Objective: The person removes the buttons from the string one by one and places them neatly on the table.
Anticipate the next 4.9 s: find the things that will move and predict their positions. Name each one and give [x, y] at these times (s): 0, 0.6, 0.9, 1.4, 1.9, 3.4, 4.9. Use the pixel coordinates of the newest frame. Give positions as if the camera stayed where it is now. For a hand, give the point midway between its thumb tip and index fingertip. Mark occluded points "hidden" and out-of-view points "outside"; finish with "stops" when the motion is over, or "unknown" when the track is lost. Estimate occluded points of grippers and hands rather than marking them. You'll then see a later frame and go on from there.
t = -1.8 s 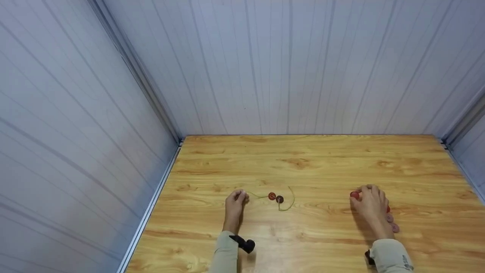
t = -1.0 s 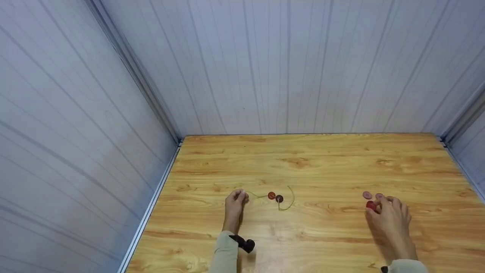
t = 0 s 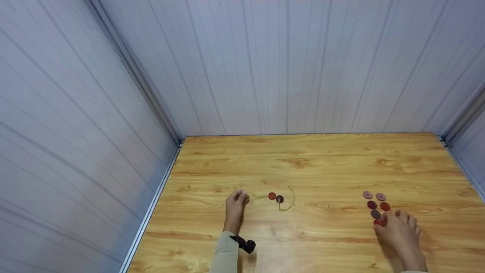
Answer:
dark maroon button: [280, 199] [280, 199] [280, 199] [280, 199] [280, 199] [279, 199] [299, 194]
green string: [280, 208] [280, 208] [280, 208] [280, 208] [280, 208] [262, 198] [283, 201]
right hand: [374, 222] [373, 218] [365, 210] [333, 197] [306, 194] [275, 197] [295, 193]

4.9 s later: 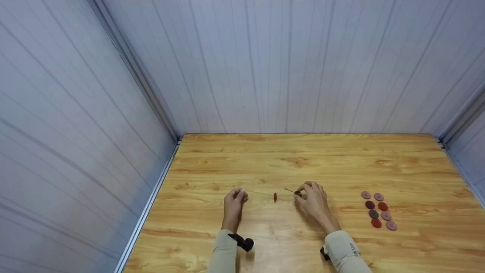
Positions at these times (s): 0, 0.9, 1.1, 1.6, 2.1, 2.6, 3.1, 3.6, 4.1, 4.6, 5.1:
dark maroon button: [298, 193] [313, 193] [317, 193] [325, 194] [331, 193] [339, 193] [344, 193] [347, 193] [349, 194] [351, 194] [356, 195]
green string: [282, 199] [286, 198] [286, 198] [288, 198] [289, 199] [290, 199] [291, 199] [291, 200] [292, 199] [287, 196] [286, 195]
right hand: [294, 192] [309, 192] [313, 192] [322, 192] [328, 192] [335, 192] [340, 192] [343, 191] [345, 192] [347, 192] [353, 193]

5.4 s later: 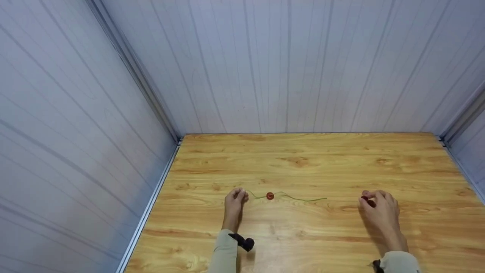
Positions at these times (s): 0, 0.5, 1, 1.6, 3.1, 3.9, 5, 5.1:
dark maroon button: [365, 198] [384, 207] [395, 219] [399, 226] hidden [397, 234] stops
right hand: [362, 197] [379, 204] [389, 217] [390, 225] [390, 229] [345, 193] [284, 191] [280, 192]

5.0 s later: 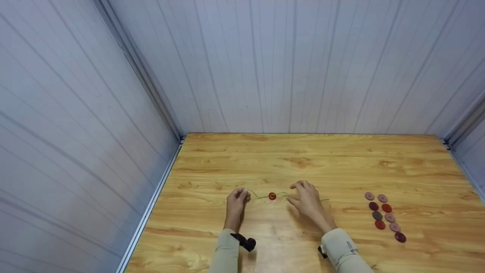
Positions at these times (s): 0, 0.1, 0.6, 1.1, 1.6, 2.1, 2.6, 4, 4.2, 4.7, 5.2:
red button: [272, 196] [272, 196] [272, 196] [271, 197] [273, 197] [276, 195] [292, 190] [337, 188] [342, 188] [349, 189] [352, 191]
green string: [283, 193] [282, 193] [263, 198] [262, 198] [262, 197] [264, 194] [273, 190] [290, 190] [290, 189] [293, 190] [294, 191]
right hand: [286, 191] [283, 192] [273, 194] [268, 195] [269, 195] [272, 194] [287, 189] [334, 187] [339, 187] [346, 188] [349, 189]

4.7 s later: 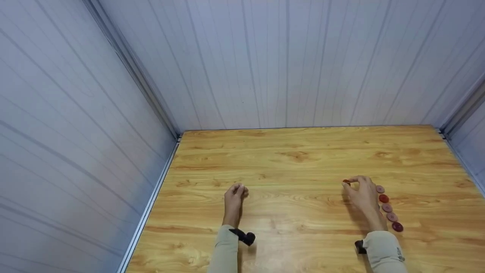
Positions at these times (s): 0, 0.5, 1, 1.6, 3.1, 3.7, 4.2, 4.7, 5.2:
red button: [346, 181] [349, 183] [350, 183] [355, 184] [387, 217] [386, 223] [384, 226] [383, 224] [382, 223]
green string: [291, 184] [292, 185] [291, 185] [274, 191] stops
right hand: [344, 180] [346, 181] [347, 181] [352, 183] [384, 215] [381, 220] [382, 220] [378, 221] [377, 221]

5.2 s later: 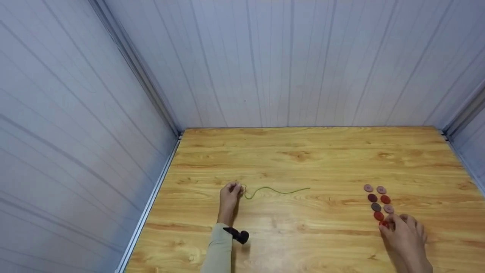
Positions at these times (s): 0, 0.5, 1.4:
left hand: [238, 183] [233, 185] [225, 188]
right hand: [378, 222] [378, 222] [373, 209]

